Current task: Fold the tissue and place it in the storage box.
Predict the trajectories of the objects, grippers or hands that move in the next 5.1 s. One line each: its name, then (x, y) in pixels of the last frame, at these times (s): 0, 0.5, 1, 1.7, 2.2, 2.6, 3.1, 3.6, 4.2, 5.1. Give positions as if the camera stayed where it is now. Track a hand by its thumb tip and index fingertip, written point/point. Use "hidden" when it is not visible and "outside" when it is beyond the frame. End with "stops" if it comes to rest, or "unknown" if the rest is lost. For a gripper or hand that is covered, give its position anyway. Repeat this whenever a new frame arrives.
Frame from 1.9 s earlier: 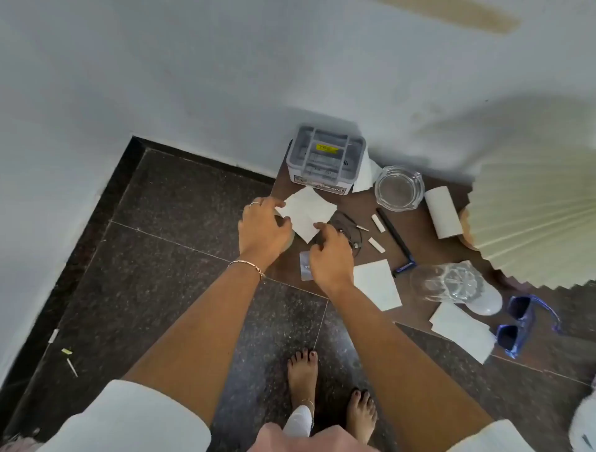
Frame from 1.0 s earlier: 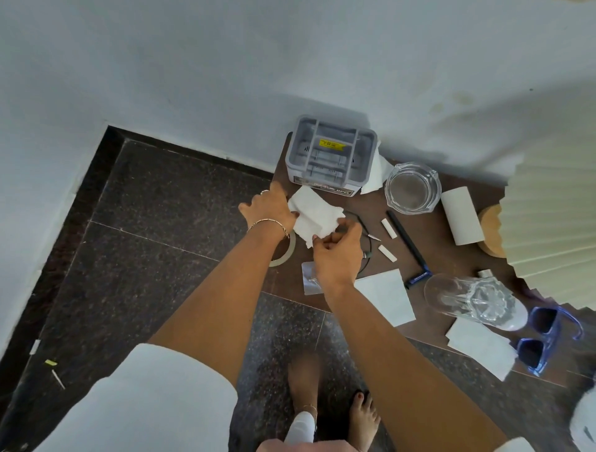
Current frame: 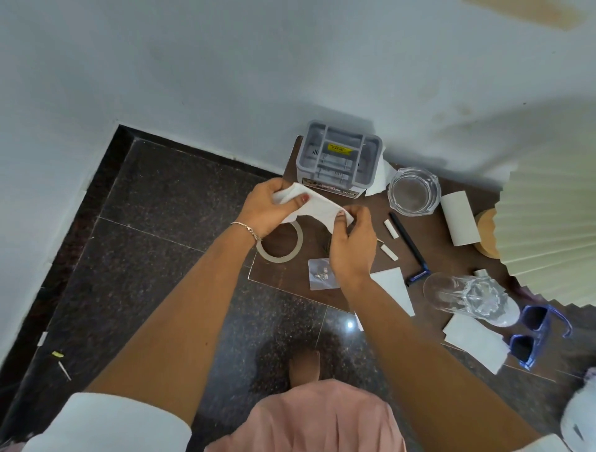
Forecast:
white tissue: (315, 204) (318, 212) (301, 214) (303, 201) (304, 197) (347, 119) (337, 114) (347, 115) (347, 128) (341, 129)
left hand: (308, 196)/(298, 193) (296, 205)/(298, 192) (290, 189)/(288, 189) (299, 196)/(281, 174) (307, 204)/(301, 206) (344, 132)/(337, 125) (330, 121)/(323, 105) (330, 122)/(334, 102) (339, 127)/(335, 116) (360, 228)/(356, 220)
right hand: (342, 211)/(342, 209) (345, 213)/(347, 209) (328, 213)/(323, 208) (310, 212)/(314, 204) (313, 212)/(315, 203) (359, 140)/(359, 137) (354, 126)/(354, 119) (358, 134)/(359, 125) (358, 132)/(360, 115) (395, 230)/(396, 209)

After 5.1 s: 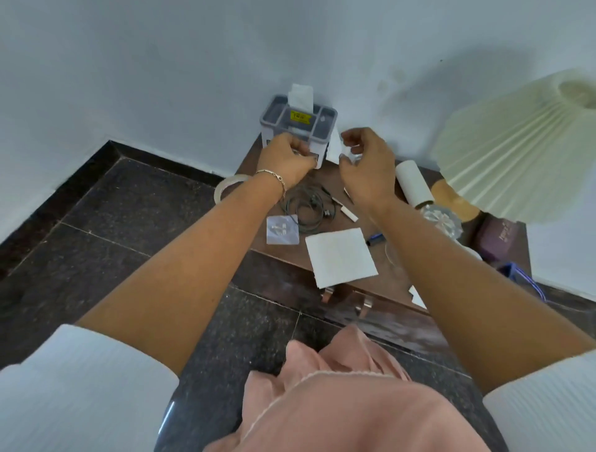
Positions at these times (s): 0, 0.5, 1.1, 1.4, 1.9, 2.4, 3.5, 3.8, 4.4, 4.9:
white tissue: (341, 256) (340, 254) (347, 245) (353, 240) (329, 208) (326, 81) (308, 93) (309, 96) (306, 90) (305, 95)
left hand: (314, 161)/(310, 153) (316, 257)/(312, 245) (306, 257)/(307, 252) (335, 241)/(340, 242) (327, 204)/(323, 199) (273, 116)/(289, 100) (293, 115)/(292, 101) (293, 110)/(295, 89) (294, 93)/(292, 76) (287, 89)/(291, 81)
right hand: (345, 157)/(345, 138) (320, 286)/(333, 250) (347, 263)/(341, 240) (360, 252)/(362, 240) (335, 197)/(350, 178) (344, 71)/(344, 61) (320, 90)/(313, 80) (327, 93)/(316, 84) (317, 90)/(315, 80) (322, 81)/(318, 71)

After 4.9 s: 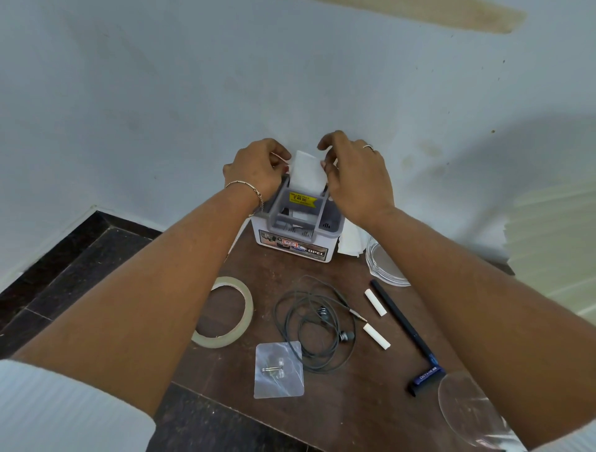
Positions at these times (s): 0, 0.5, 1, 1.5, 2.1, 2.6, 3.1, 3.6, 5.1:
white tissue: (351, 240) (351, 240) (351, 240) (351, 240) (353, 226) (403, 225) (379, 251) (336, 269) (303, 190)
left hand: (284, 165)/(289, 156) (279, 163)/(290, 157) (332, 216)/(325, 211) (340, 274)/(341, 268) (328, 262)/(327, 265) (346, 239)/(346, 242) (364, 260)/(358, 254) (309, 233)/(344, 242) (292, 211)/(274, 190)
right hand: (329, 158)/(324, 145) (344, 180)/(320, 167) (405, 207)/(391, 191) (348, 263)/(359, 228) (369, 230)/(365, 232) (427, 230)/(430, 256) (400, 278)/(404, 262) (354, 316)/(327, 277) (321, 190)/(318, 179)

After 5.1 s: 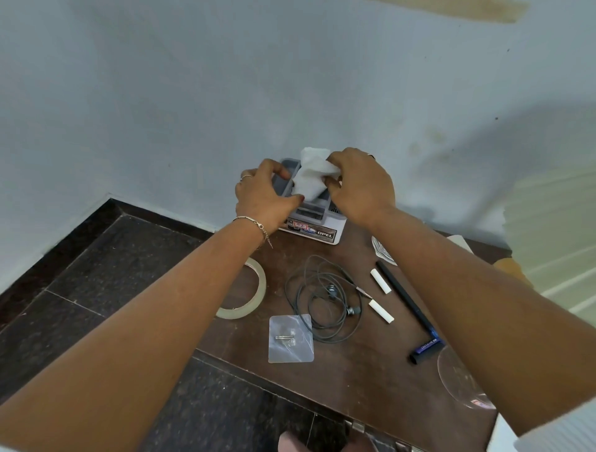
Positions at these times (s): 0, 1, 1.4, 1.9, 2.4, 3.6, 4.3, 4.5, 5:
white tissue: (314, 174) (315, 182) (310, 190) stops
white tissue: (503, 437) (503, 437) (503, 437) (503, 437) (503, 437) (531, 451) (521, 439) (532, 449) (532, 447)
left hand: (303, 195)/(287, 175) (295, 190)/(274, 167) (321, 211)/(289, 177) (440, 311)/(423, 283) (511, 439)/(495, 409) outside/(523, 433) (512, 443)/(500, 430) (515, 436)/(521, 445) (519, 436)/(510, 417)
right hand: (331, 175)/(328, 164) (337, 169)/(335, 140) (381, 190)/(382, 157) (558, 358)/(554, 320) outside outside outside outside outside

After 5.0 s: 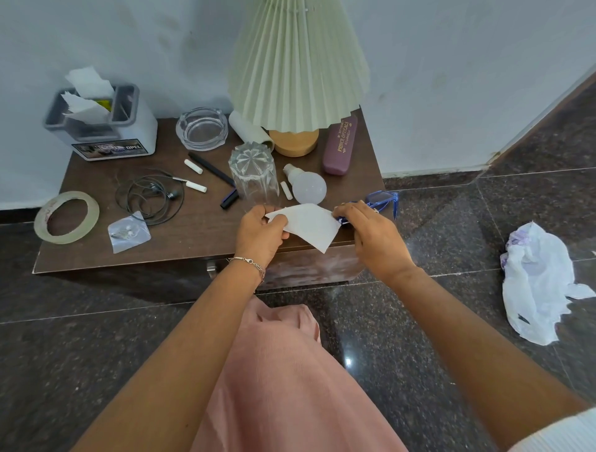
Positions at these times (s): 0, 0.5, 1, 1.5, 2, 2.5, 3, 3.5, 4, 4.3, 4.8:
white tissue: (307, 225) (310, 221) (263, 199) (106, 159) (64, 94) (69, 87) (79, 99) (80, 101) (84, 110) (88, 113) (90, 117)
left hand: (281, 217)/(279, 210) (284, 213)/(282, 207) (232, 194)/(224, 190) (60, 153)/(71, 153) (23, 80)/(22, 66) (29, 70)/(29, 56) (34, 77)/(41, 60) (34, 71)/(38, 64) (46, 84)/(47, 77) (60, 92)/(57, 83) (64, 109)/(58, 94)
right hand: (360, 229)/(338, 214) (347, 223)/(336, 194) (265, 205)/(274, 192) (94, 154)/(100, 131) (82, 105)/(78, 93) (82, 93)/(85, 86) (86, 102)/(94, 98) (85, 96)/(90, 90) (82, 104)/(87, 94) (93, 108)/(95, 105) (95, 123)/(98, 112)

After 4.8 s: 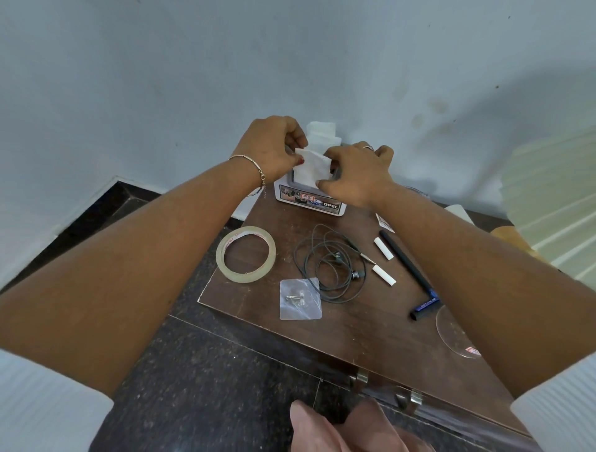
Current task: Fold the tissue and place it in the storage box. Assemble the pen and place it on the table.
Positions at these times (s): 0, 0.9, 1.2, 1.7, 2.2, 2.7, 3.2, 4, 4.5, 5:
black pen with blue tip: (406, 263) (406, 263) (406, 263) (406, 263) (406, 263) (424, 286) (423, 245) (315, 281) (329, 293) (332, 297)
black and blue pen cap: (425, 308) (425, 308) (425, 308) (425, 308) (425, 308) (425, 308) (425, 308) (402, 285) (387, 270) (370, 271)
left hand: (303, 158)/(303, 142) (293, 147)/(296, 144) (293, 156)/(292, 134) (333, 259)/(333, 245) (381, 318)/(372, 285) (419, 263)/(426, 262) (419, 245)/(422, 234) (315, 285)/(318, 284) (325, 301)/(323, 297) (325, 300)/(325, 300)
right hand: (319, 177)/(323, 165) (321, 164)/(323, 147) (326, 150)/(331, 126) (390, 280)/(395, 247) (410, 350)/(408, 308) (394, 339)/(408, 294) (389, 357)/(398, 307) (420, 324)/(411, 302) (390, 288)/(400, 268) (381, 291)/(385, 273)

